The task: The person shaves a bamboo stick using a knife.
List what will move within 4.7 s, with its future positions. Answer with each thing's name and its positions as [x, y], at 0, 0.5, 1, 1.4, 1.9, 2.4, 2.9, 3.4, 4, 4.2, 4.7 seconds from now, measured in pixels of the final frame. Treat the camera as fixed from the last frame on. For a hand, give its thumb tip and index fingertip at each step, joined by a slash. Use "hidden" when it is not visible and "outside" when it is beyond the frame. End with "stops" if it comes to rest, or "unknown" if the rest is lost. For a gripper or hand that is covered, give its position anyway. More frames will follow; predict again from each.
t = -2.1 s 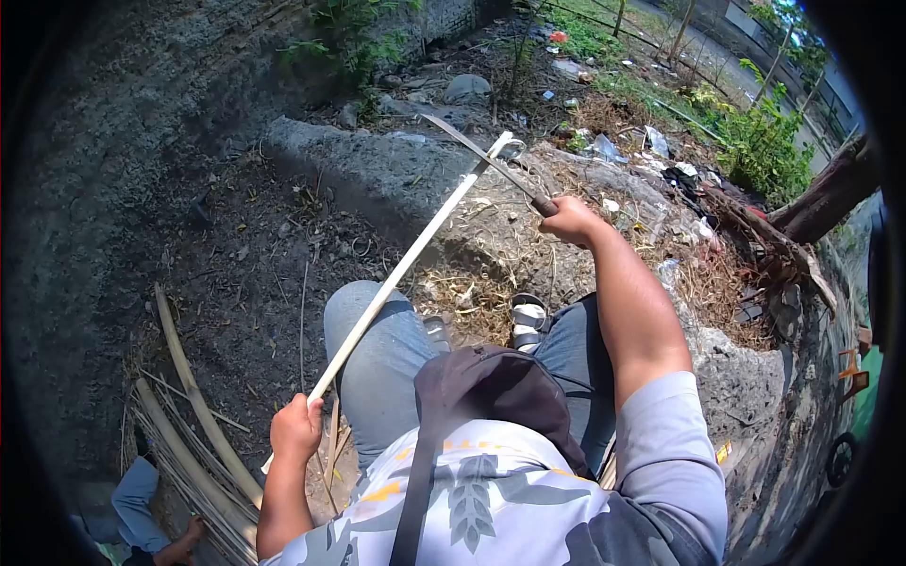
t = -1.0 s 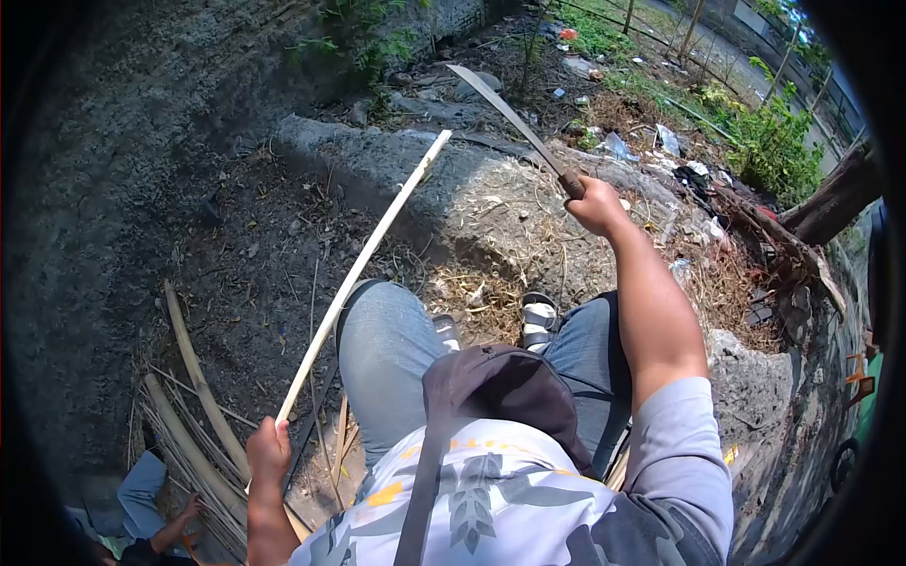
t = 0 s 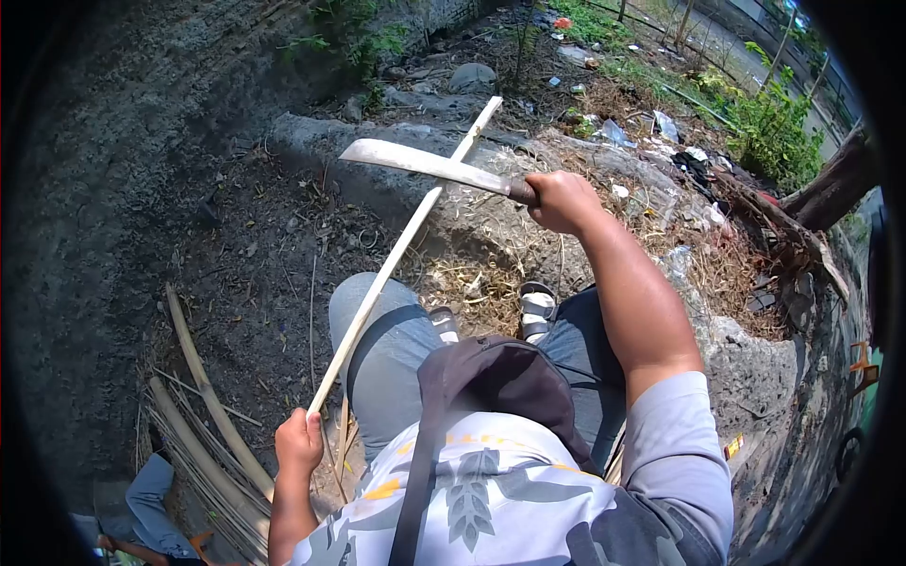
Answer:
long pale bamboo strip: [388, 266] [399, 286] [402, 277] [405, 279] [392, 275] [389, 285] [330, 262] [389, 262] [398, 271] stops
machete with dark handle: [447, 168] [480, 166] [445, 202] [484, 161] [462, 163] [558, 140] [506, 100] [425, 214] [432, 214] [477, 159] [450, 196]
left hand: [317, 413]/[307, 428] [317, 421]/[307, 436] [318, 418]/[307, 434] [301, 419]/[287, 434] [301, 418]/[291, 435] [283, 436]/[278, 453] [281, 414]/[278, 430] [323, 411]/[314, 424] stops
right hand: [535, 205]/[535, 194] [556, 206]/[554, 195] [537, 226]/[531, 217] [556, 201]/[550, 192] [540, 208]/[542, 198] [579, 192]/[587, 191] [554, 184]/[553, 169] [521, 224]/[519, 215] [527, 234]/[518, 221] [547, 211]/[541, 200] [543, 222]/[537, 211]

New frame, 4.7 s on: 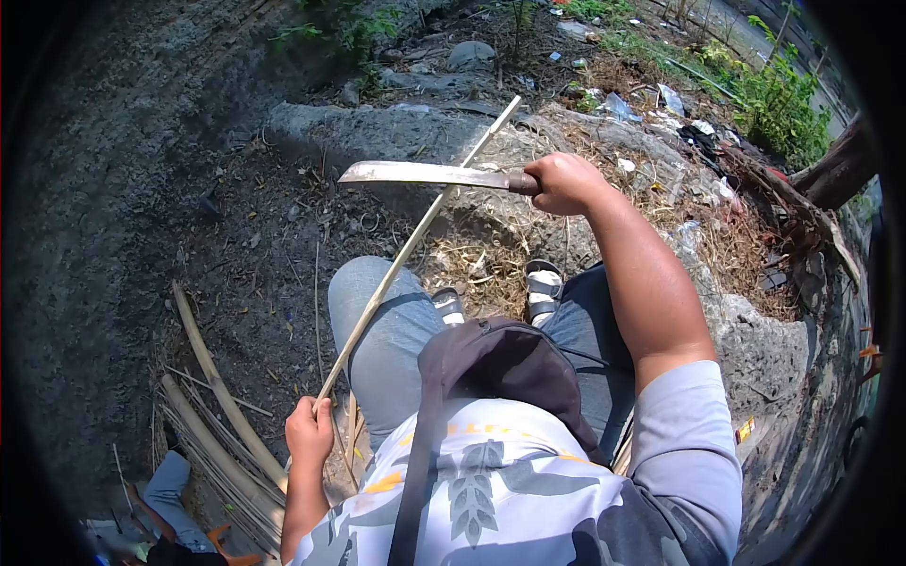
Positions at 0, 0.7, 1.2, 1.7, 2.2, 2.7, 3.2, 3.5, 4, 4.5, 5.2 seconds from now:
long pale bamboo strip: [402, 256] [408, 260] [406, 249] [409, 244] [402, 240] [386, 239] [391, 212] [407, 214] [410, 220] [413, 221] [430, 211]
machete with dark handle: [444, 174] [444, 171] [429, 196] [469, 139] [572, 112] [519, 72] [431, 147] [440, 158] [464, 124] [455, 136] [411, 193]
left hand: [325, 400]/[320, 414] [325, 399]/[316, 413] [331, 393]/[323, 409] [332, 390]/[325, 405] [334, 391]/[329, 406] [339, 393]/[336, 408] [342, 364]/[344, 383] [353, 364]/[355, 382] [348, 368]/[345, 386] [350, 370]/[349, 387] [364, 343]/[361, 361]
right hand: [543, 197]/[537, 186] [540, 200]/[530, 188] [532, 207]/[521, 196] [557, 186]/[551, 176] [585, 171]/[588, 168] [555, 152]/[561, 145] [536, 187]/[530, 176] [539, 198]/[532, 188] [553, 181]/[546, 168] [548, 186]/[534, 170] [524, 208]/[514, 196]

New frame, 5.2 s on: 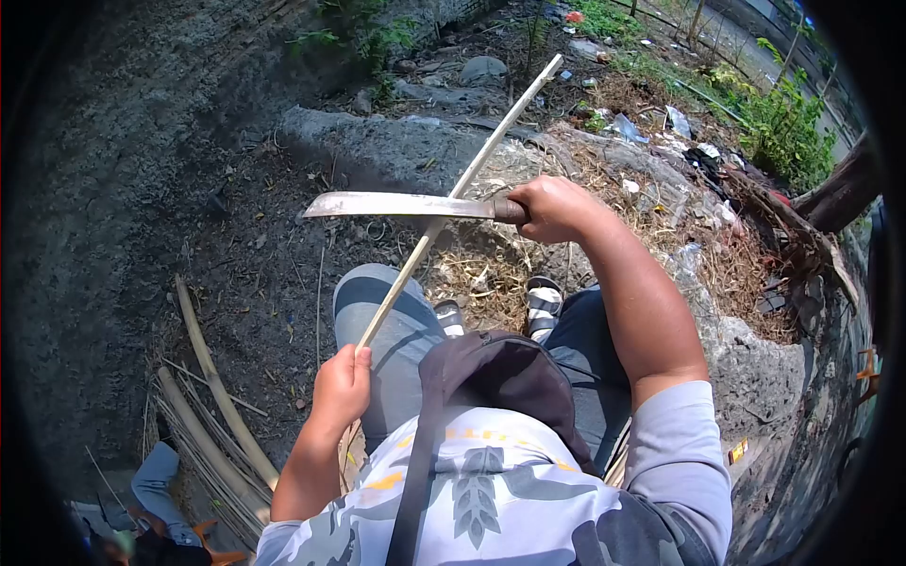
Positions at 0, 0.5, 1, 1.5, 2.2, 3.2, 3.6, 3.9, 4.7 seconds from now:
long pale bamboo strip: [437, 224] [451, 190] [441, 189] [436, 215] [441, 197] [419, 212] [416, 219] [406, 228] [399, 236]
machete with dark handle: [420, 205] [413, 204] [407, 206] [420, 200] [411, 213] [456, 143] [425, 192] [463, 157] [480, 141]
left hand: [366, 348]/[362, 366] [368, 330]/[365, 345] [365, 331]/[362, 346] [362, 343]/[360, 356] [357, 346]/[354, 359] [329, 351]/[326, 364] [334, 358]/[331, 369] [316, 364]/[314, 374] [304, 373]/[303, 381]
right hand: [528, 225]/[519, 213] [526, 226]/[518, 214] [520, 226]/[514, 212] [526, 224]/[522, 210] [514, 223]/[512, 212] [543, 201]/[540, 188] [523, 217]/[522, 206] [544, 208]/[544, 200] [558, 191]/[558, 181]

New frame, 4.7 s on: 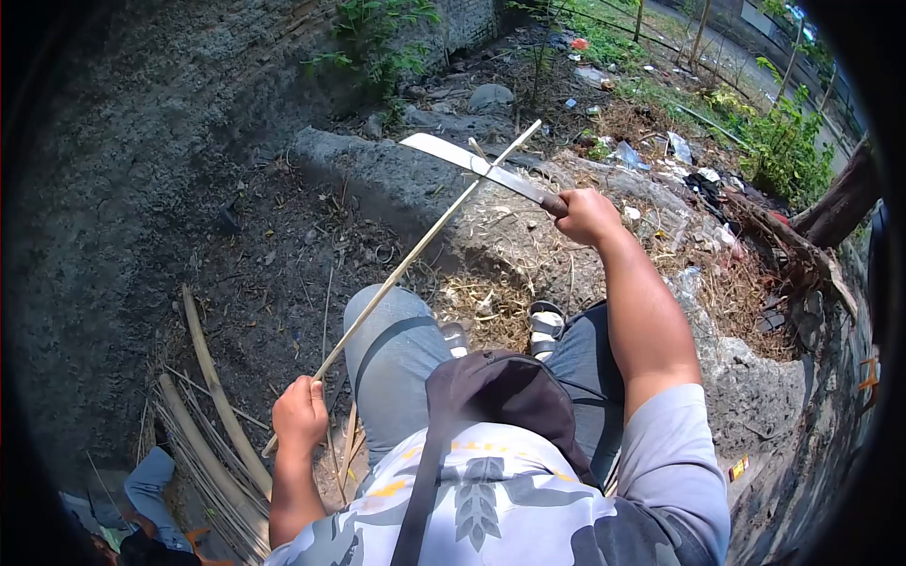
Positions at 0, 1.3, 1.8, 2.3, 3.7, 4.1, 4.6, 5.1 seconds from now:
long pale bamboo strip: [411, 258] [408, 271] [400, 270] [382, 278] [410, 205] [427, 198] [438, 195] [454, 196]
machete with dark handle: [488, 170] [424, 250] [461, 196] [522, 154] [457, 154] [428, 215] [407, 244] [406, 242]
left hand: [314, 384]/[312, 392] [304, 393]/[303, 397] [303, 400]/[302, 409] [281, 408]/[280, 413] [346, 339]/[349, 355] [368, 324]/[371, 342] [378, 323]/[380, 338] [393, 317]/[396, 332]
right hand: [561, 218]/[561, 208] [513, 253]/[517, 240] [539, 238]/[545, 226] [568, 216]/[577, 206] [533, 221]/[548, 210] [525, 241]/[523, 231] [511, 246]/[509, 236] [508, 245]/[511, 235]

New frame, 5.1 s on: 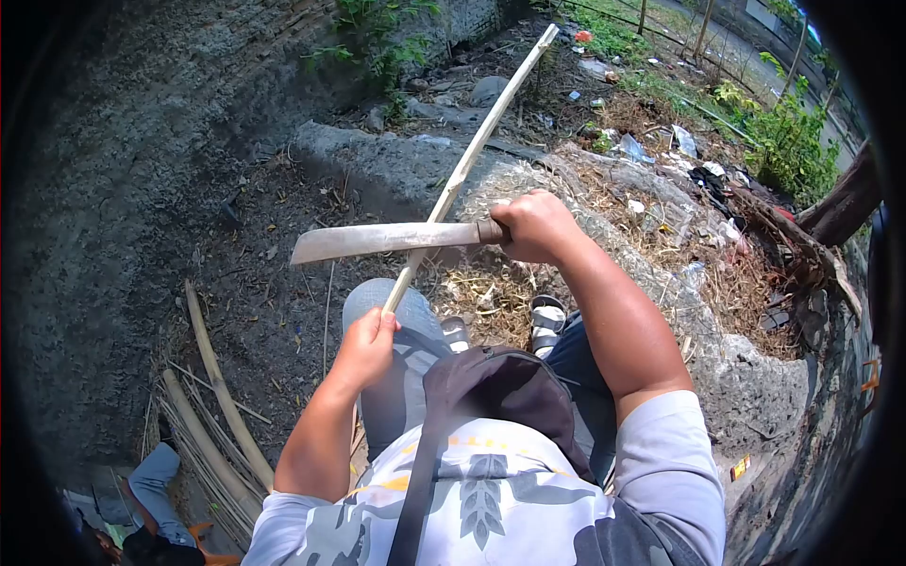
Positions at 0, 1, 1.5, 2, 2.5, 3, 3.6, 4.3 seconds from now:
long pale bamboo strip: [452, 190] [451, 192] [440, 198] [444, 225] [445, 223] [432, 232] [419, 232] [422, 229]
machete with dark handle: [403, 236] [399, 256] [406, 227] [483, 158] [451, 175] [428, 197] [432, 193] [413, 244]
left hand: [390, 313]/[393, 328] [390, 318]/[394, 331] [382, 329]/[387, 343] [370, 349]/[371, 361] [368, 351]/[369, 360] [351, 357]/[351, 366] [325, 370]/[324, 377] [350, 375]/[342, 391]
right hand: [507, 240]/[510, 229] [503, 250]/[500, 238] [510, 246]/[508, 236] [553, 213]/[555, 203] [531, 225]/[532, 214] [523, 228]/[529, 218] [528, 228]/[529, 216] [501, 255]/[515, 236]

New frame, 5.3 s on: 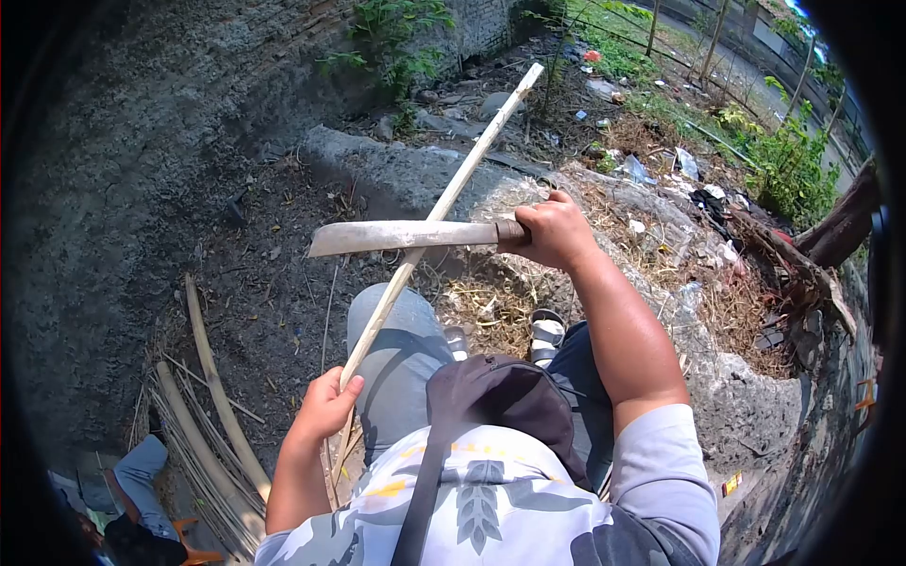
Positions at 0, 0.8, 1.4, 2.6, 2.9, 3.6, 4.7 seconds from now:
long pale bamboo strip: [425, 236] [427, 231] [433, 236] [410, 266] [422, 267] [399, 245] [417, 236]
machete with dark handle: [423, 233] [427, 188] [411, 242] [492, 159] [427, 249] [402, 267] [409, 256]
left hand: [360, 379]/[356, 388] [384, 402]/[373, 405] [368, 409]/[372, 410] [347, 417]/[346, 419] [344, 394]/[337, 409] [322, 372]/[316, 380] [339, 368]/[348, 384]
right hand: [505, 247]/[529, 229] [527, 228]/[536, 219] [514, 249]/[527, 238] [560, 217]/[571, 208] [523, 249]/[528, 240] [504, 262]/[507, 249] [506, 254]/[513, 243]

